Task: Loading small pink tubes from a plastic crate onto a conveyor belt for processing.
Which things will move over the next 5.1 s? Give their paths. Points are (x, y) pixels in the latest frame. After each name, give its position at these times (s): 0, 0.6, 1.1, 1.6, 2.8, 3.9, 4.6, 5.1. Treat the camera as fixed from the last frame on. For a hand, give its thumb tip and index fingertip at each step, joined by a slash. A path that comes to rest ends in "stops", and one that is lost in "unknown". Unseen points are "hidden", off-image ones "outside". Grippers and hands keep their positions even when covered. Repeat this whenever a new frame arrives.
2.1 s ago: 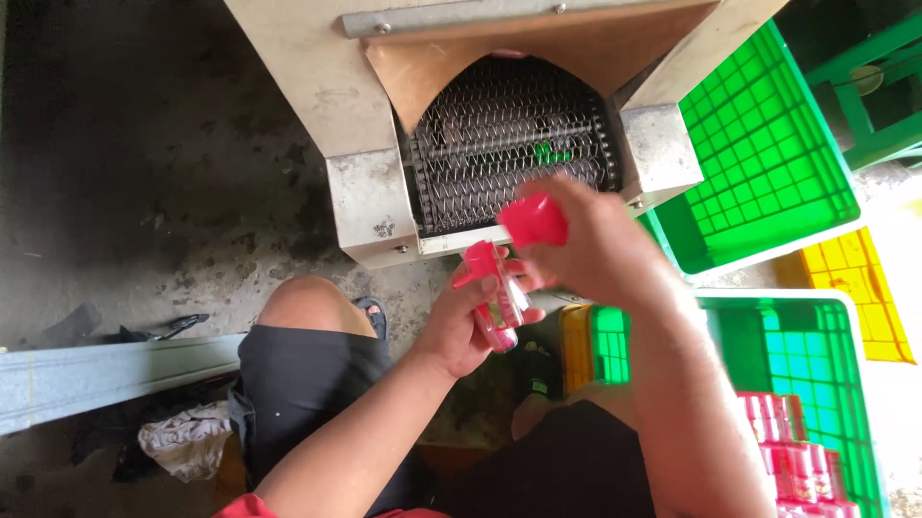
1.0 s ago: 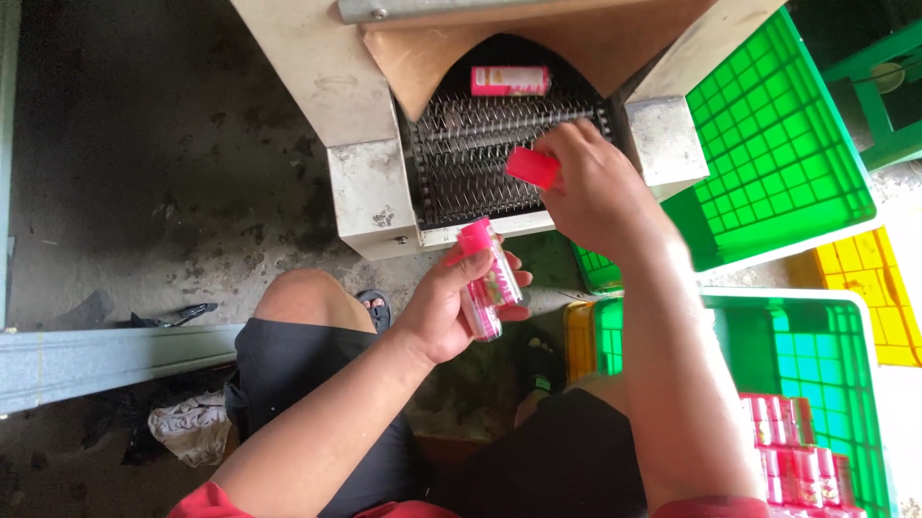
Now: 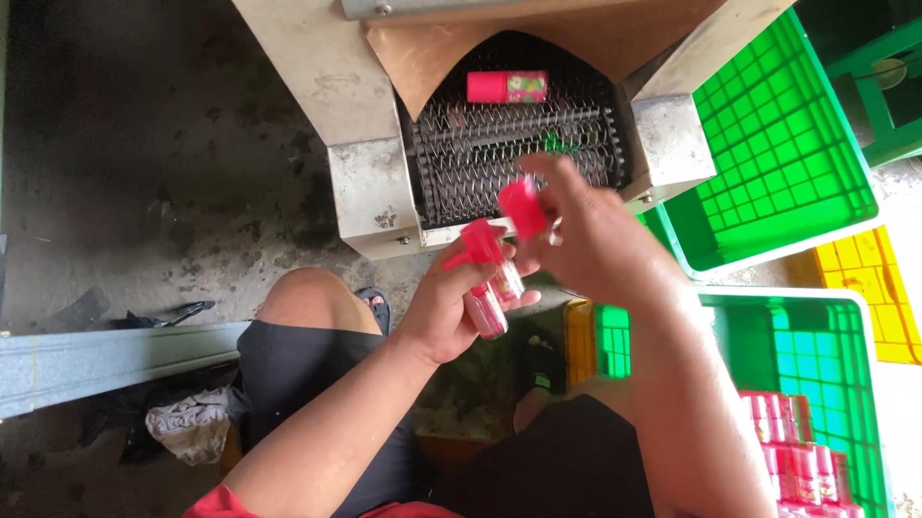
pink tube: (524, 209) (524, 129) (526, 76) (526, 76) hidden hidden hidden hidden
pink tube: hidden hidden (517, 199) (510, 130) hidden hidden hidden hidden
pink tube: hidden hidden (493, 282) (500, 275) (548, 131) hidden hidden hidden
left hand: (497, 252)/(505, 227) (490, 266)/(491, 231) (492, 265)/(492, 237) (503, 286)/(483, 238) (523, 292)/(512, 267) (651, 454)/(638, 442) (639, 487)/(647, 441) (648, 483)/(680, 437)
right hand: (527, 255)/(522, 161) (552, 156)/(531, 118) (542, 218)/(541, 189) (538, 154)/(525, 115) (620, 189)/(617, 162) (625, 482)/(661, 437) (647, 486)/(666, 455) (655, 495)/(651, 447)

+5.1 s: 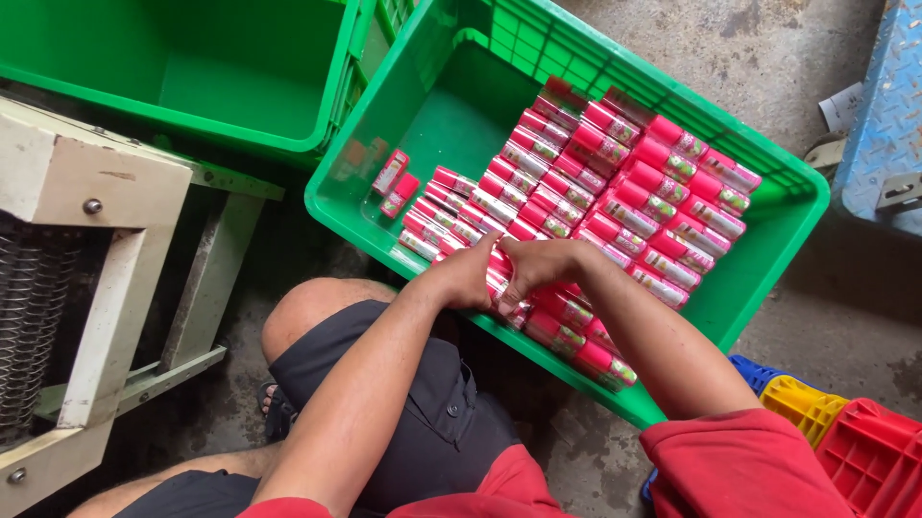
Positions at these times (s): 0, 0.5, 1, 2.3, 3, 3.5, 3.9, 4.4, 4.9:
bunch of pink tubes: (500, 276) (508, 255) (490, 233) outside outside (33, 436) (32, 444) outside (22, 445)
left hand: (484, 315)/(496, 234) (490, 274)/(473, 215) (442, 202)/(463, 192) outside outside outside/(9, 389) outside/(6, 394) outside outside
right hand: (501, 315)/(503, 256) (508, 281)/(496, 227) (474, 259)/(485, 205) outside outside outside outside outside outside

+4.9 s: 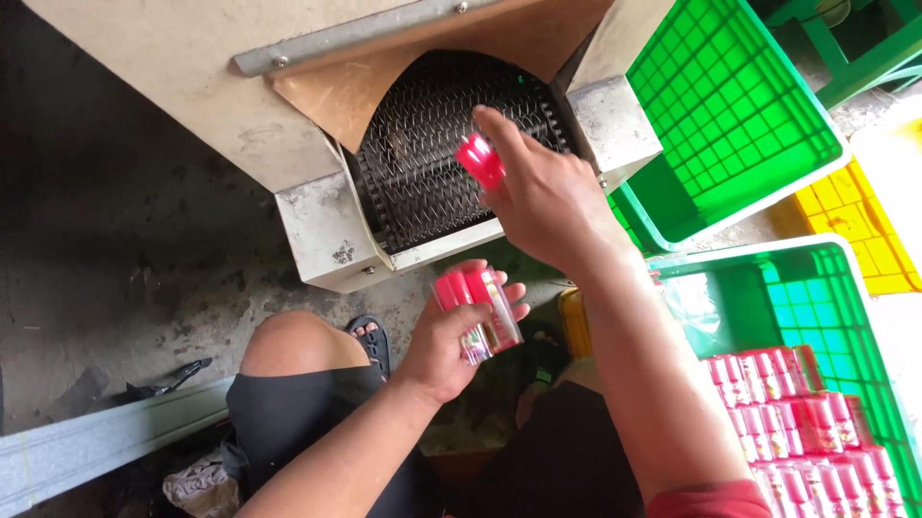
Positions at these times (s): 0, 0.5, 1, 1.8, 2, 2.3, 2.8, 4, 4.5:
bunch of pink tubes: (478, 311) (468, 310) (444, 292) hidden hidden hidden hidden hidden hidden
pink tube: (483, 161) (459, 138) (459, 138) hidden hidden hidden hidden hidden hidden
pink tube: hidden hidden (459, 268) (456, 125) (456, 125) (456, 125) hidden hidden hidden
pink tube: hidden hidden hidden (486, 288) (481, 278) (482, 235) (481, 169) hidden hidden
left hand: (486, 306)/(474, 265) (483, 301)/(464, 268) (475, 274)/(440, 248) (472, 281)/(459, 256) (469, 275)/(455, 254) (468, 280)/(439, 249) (547, 313)/(535, 287) (758, 489)/(698, 457) (749, 450)/(708, 440)
right hand: (487, 200)/(477, 122) (483, 201)/(470, 169) (487, 312)/(481, 228) (492, 227)/(499, 197) (482, 321)/(482, 242) (495, 265)/(498, 223) (514, 198)/(510, 179) (768, 416)/(804, 414) (740, 437)/(757, 419)

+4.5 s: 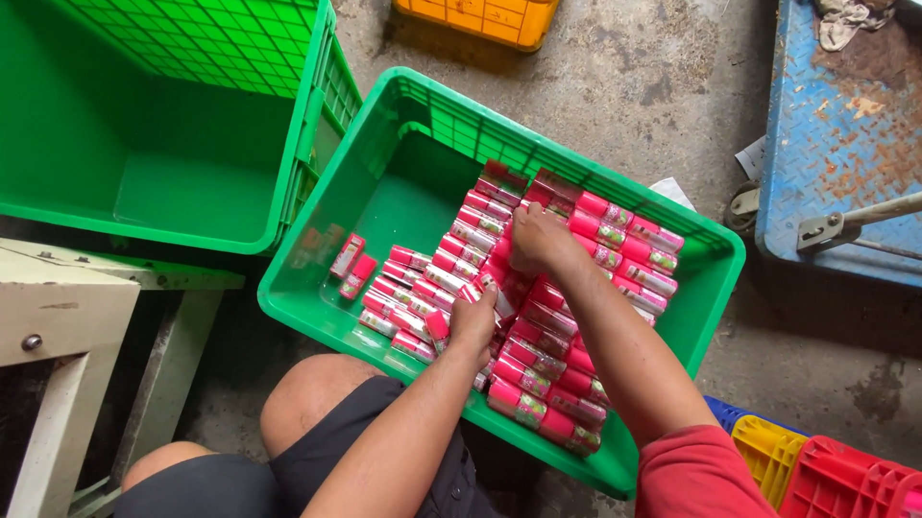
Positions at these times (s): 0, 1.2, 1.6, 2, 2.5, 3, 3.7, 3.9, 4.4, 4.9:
bunch of pink tubes: (490, 283) (497, 259) (499, 262) (461, 247) (127, 414) outside outside outside (101, 507) outside
left hand: (497, 289)/(483, 300) (503, 266)/(508, 266) (508, 269)/(509, 267) (469, 252)/(470, 246) (108, 426)/(133, 384) outside outside outside outside/(111, 483) outside/(61, 513)
right hand: (519, 260)/(525, 228) (506, 281)/(506, 271) (509, 281)/(503, 260) (467, 274)/(475, 239) (120, 476)/(113, 317) outside outside outside outside outside

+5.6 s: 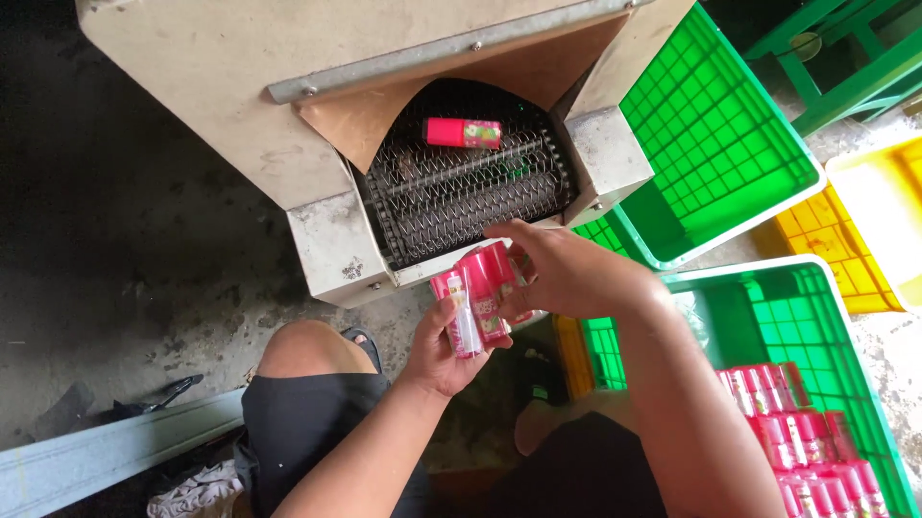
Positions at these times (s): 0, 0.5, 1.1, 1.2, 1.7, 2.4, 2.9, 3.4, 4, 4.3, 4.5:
bunch of pink tubes: (480, 296) (472, 304) (475, 305) (474, 300) (462, 305) (483, 303) (483, 310) (493, 316) (470, 311) hidden hidden
pink tube: hidden (510, 238) (470, 163) (470, 152) (470, 152) hidden hidden hidden hidden hidden hidden
pink tube: hidden hidden hidden hidden (482, 260) (480, 160) (486, 105) hidden hidden hidden hidden
pink tube: hidden hidden hidden hidden hidden hidden (473, 242) (453, 169) (446, 107) (446, 107) hidden
pink tube: hidden hidden hidden hidden hidden hidden hidden hidden (485, 259) (485, 176) (460, 182)
left hand: (448, 296)/(478, 271) (445, 289)/(485, 261) (448, 296)/(488, 272) (447, 291)/(480, 264) (448, 292)/(470, 265) (461, 286)/(488, 272) (471, 288)/(496, 273) (489, 306)/(496, 288) (475, 294)/(485, 280) (474, 293)/(480, 272) (471, 292)/(468, 267)
right hand: (501, 314)/(492, 234) (513, 272)/(504, 192) (494, 201)/(478, 170) (497, 249)/(489, 209) (484, 292)/(466, 231) (493, 211)/(488, 175) (497, 273)/(488, 223) (501, 189)/(490, 167) (499, 294)/(491, 262) (495, 217)/(484, 148) (480, 202)/(465, 158)

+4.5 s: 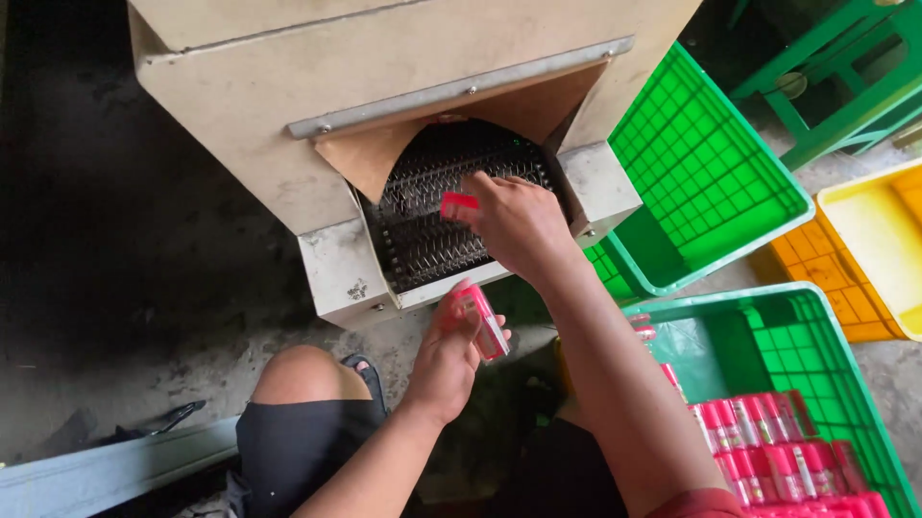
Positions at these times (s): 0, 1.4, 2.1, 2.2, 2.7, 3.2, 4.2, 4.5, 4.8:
pink tube: (483, 322) (508, 210) hidden hidden hidden hidden hidden hidden hidden
bunch of pink tubes: hidden hidden hidden hidden hidden hidden (630, 440) (645, 438) (666, 439)
left hand: (471, 311)/(469, 288) (521, 357)/(520, 334) (705, 446)/(675, 409) (691, 432)/(654, 395) (652, 428)/(594, 411) (694, 458)/(644, 439) (689, 444)/(640, 433) (656, 430)/(631, 433) (676, 431)/(638, 435)
right hand: (481, 227)/(467, 185) (563, 246)/(560, 226) (658, 475)/(678, 466) (616, 462)/(641, 453) (621, 420)/(638, 411) (655, 435)/(663, 429) (612, 425)/(636, 413) (629, 447)/(645, 431) (651, 457)/(659, 436)

